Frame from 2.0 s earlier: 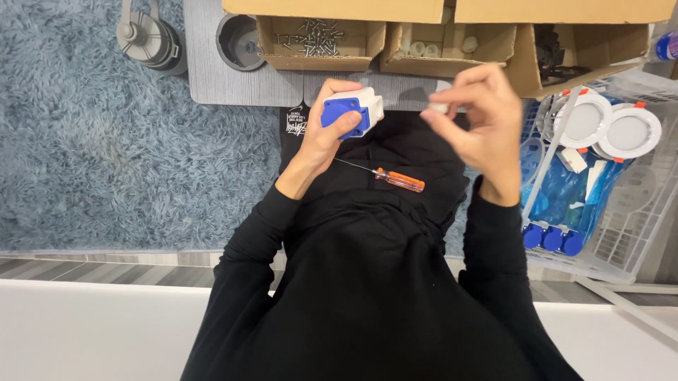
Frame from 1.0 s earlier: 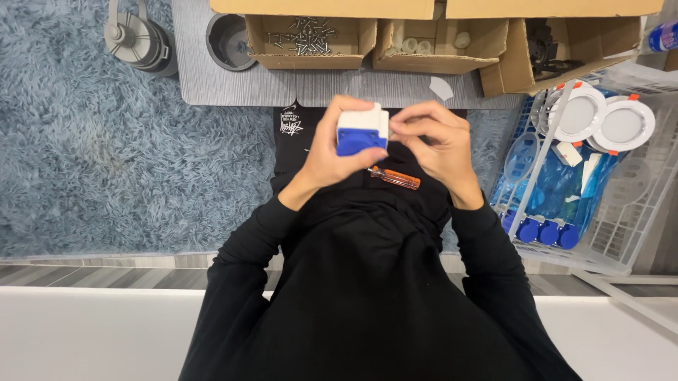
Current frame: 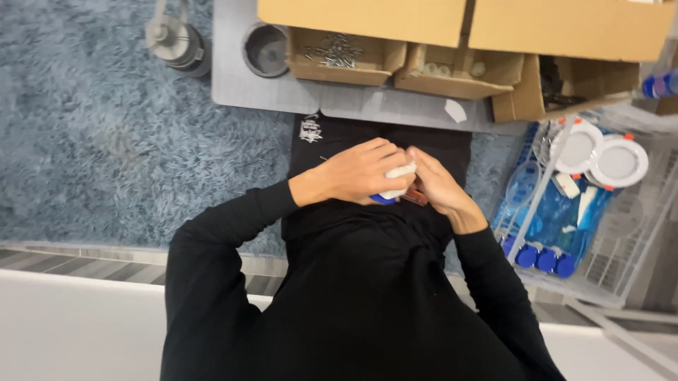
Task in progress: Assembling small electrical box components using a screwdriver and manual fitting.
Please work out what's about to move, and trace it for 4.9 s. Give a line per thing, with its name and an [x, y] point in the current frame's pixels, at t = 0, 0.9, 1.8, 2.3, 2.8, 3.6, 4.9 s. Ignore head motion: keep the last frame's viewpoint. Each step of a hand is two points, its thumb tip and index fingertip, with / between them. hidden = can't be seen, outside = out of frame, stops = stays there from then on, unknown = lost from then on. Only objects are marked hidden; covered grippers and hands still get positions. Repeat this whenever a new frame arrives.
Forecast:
white socket box with blue lid: [394, 183] [370, 128] [378, 116] [396, 113] stops
orange-handled screwdriver: [413, 196] [416, 197] [363, 68] [422, 68] [508, 100] [520, 104] [465, 59]
small metal screw: hidden hidden hidden [377, 44] [360, 85] [368, 108] [409, 99]
left hand: [401, 190]/[409, 177] [384, 146]/[380, 106] [393, 137]/[370, 90] [387, 144]/[361, 91] [358, 106]/[349, 70] [367, 116]/[369, 104] [397, 131]/[388, 115]
right hand: [413, 150]/[402, 160] [482, 203]/[482, 180] [420, 80]/[428, 63] [466, 84]/[486, 76] [569, 115]/[594, 99] [575, 123]/[613, 85] [441, 64]/[468, 34]

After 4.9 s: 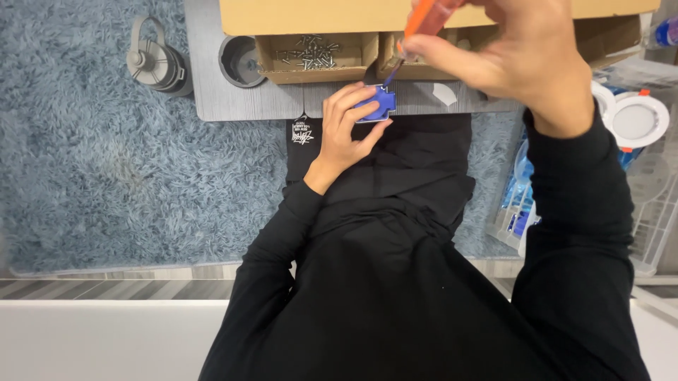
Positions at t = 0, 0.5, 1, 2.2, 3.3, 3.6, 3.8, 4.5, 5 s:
orange-handled screwdriver: [411, 40] hidden hidden [415, 37] [422, 42] [418, 29] [420, 23] [416, 25] [415, 34]
left hand: [388, 119]/[375, 105] [389, 120]/[377, 104] [389, 120]/[376, 104] [389, 102]/[378, 84] [393, 97]/[383, 83] stops

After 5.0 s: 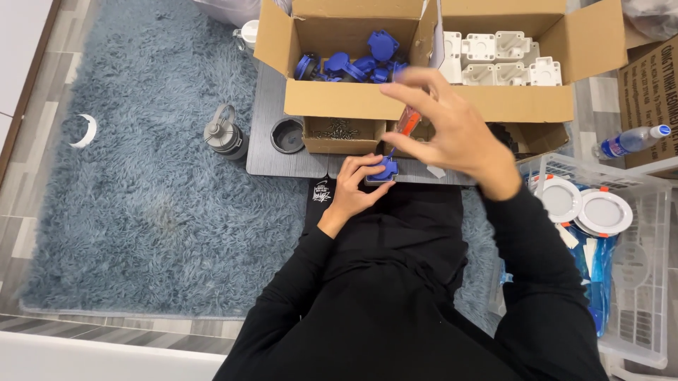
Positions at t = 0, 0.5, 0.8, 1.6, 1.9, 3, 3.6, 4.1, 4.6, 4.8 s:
orange-handled screwdriver: [404, 129] [407, 130] [405, 130] [408, 131] [405, 131] [403, 130] [407, 141] [399, 146] [394, 144] [416, 144]
left hand: [393, 181]/[384, 168] [394, 181]/[385, 169] [390, 182]/[383, 168] [389, 183]/[383, 169] [390, 183]/[384, 170] [389, 186]/[382, 173] [390, 191]/[383, 180] stops
right hand: [388, 134]/[385, 86] [394, 127]/[392, 96] [411, 138]/[391, 90] [426, 143]/[398, 93] [402, 131]/[401, 95] [376, 131]/[390, 92] [396, 146]/[412, 108] [410, 153]/[431, 139] [398, 151]/[417, 137] [435, 151]/[457, 143]

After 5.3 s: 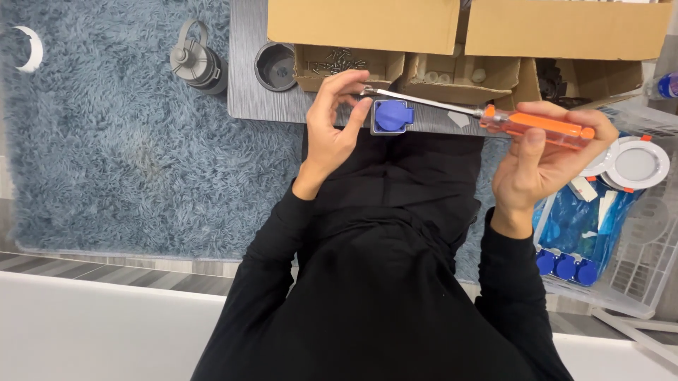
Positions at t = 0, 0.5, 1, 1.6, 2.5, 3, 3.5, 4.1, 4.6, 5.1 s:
orange-handled screwdriver: [489, 116] [498, 127] [511, 127] [517, 121] [440, 103] [441, 103] [435, 107] [434, 116] [439, 106] [438, 117]
small metal screw: [367, 90] [367, 103] [383, 117] [405, 143] [401, 126] [400, 133] [401, 135] hidden hidden hidden
left hand: [370, 103]/[363, 76] [372, 108]/[374, 96] [379, 123]/[384, 113] [416, 156]/[417, 114] [401, 130]/[397, 108] stops
right hand: [537, 125]/[575, 117] [550, 134]/[589, 124] [551, 132]/[618, 101] [546, 114]/[676, 72] [458, 112]/[485, 56] [414, 101]/[459, 40] [439, 115]/[439, 55] [443, 125]/[420, 57] [414, 105]/[434, 54] [460, 135]/[428, 64]

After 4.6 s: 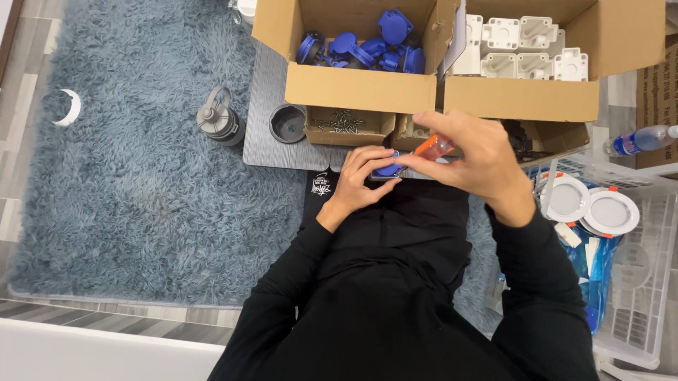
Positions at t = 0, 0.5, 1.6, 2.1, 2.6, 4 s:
right hand: [404, 152]/[417, 115] [441, 173]/[412, 120] [427, 161]/[415, 125] [403, 161]/[415, 112] [427, 163]/[418, 117] [424, 161]/[407, 118]

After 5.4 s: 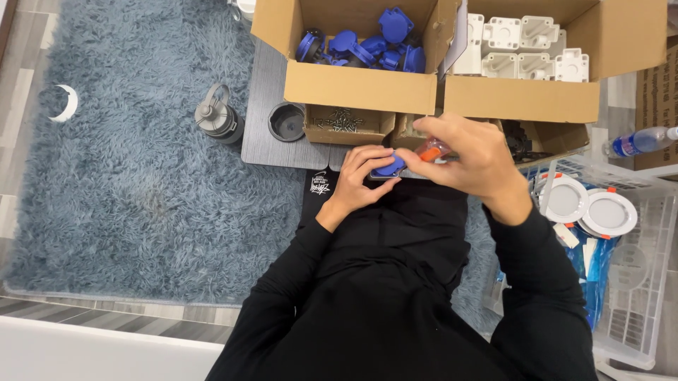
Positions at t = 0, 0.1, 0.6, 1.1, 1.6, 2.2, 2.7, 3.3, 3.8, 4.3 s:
orange-handled screwdriver: [426, 155] [425, 153] [422, 160] [426, 155] [419, 159] [461, 155] [385, 139] [377, 132] [432, 151] [456, 178]
small metal screw: hidden hidden hidden hidden hidden hidden hidden hidden [347, 121] [358, 158]
left hand: [399, 176]/[394, 159] [399, 176]/[394, 159] [396, 178]/[394, 160] [396, 180]/[392, 162] [395, 179]/[392, 162] [396, 183]/[393, 166] [396, 184]/[392, 166] [396, 184]/[392, 168] [377, 168]/[361, 138] [360, 165]/[366, 151]
right hand: [403, 148]/[414, 121] [400, 146]/[417, 117] [437, 172]/[413, 125] [397, 147]/[420, 122] [441, 174]/[415, 127] [465, 135]/[502, 114] [395, 147]/[420, 132] [377, 141]/[396, 127] [454, 160]/[487, 155] [489, 185]/[514, 180]

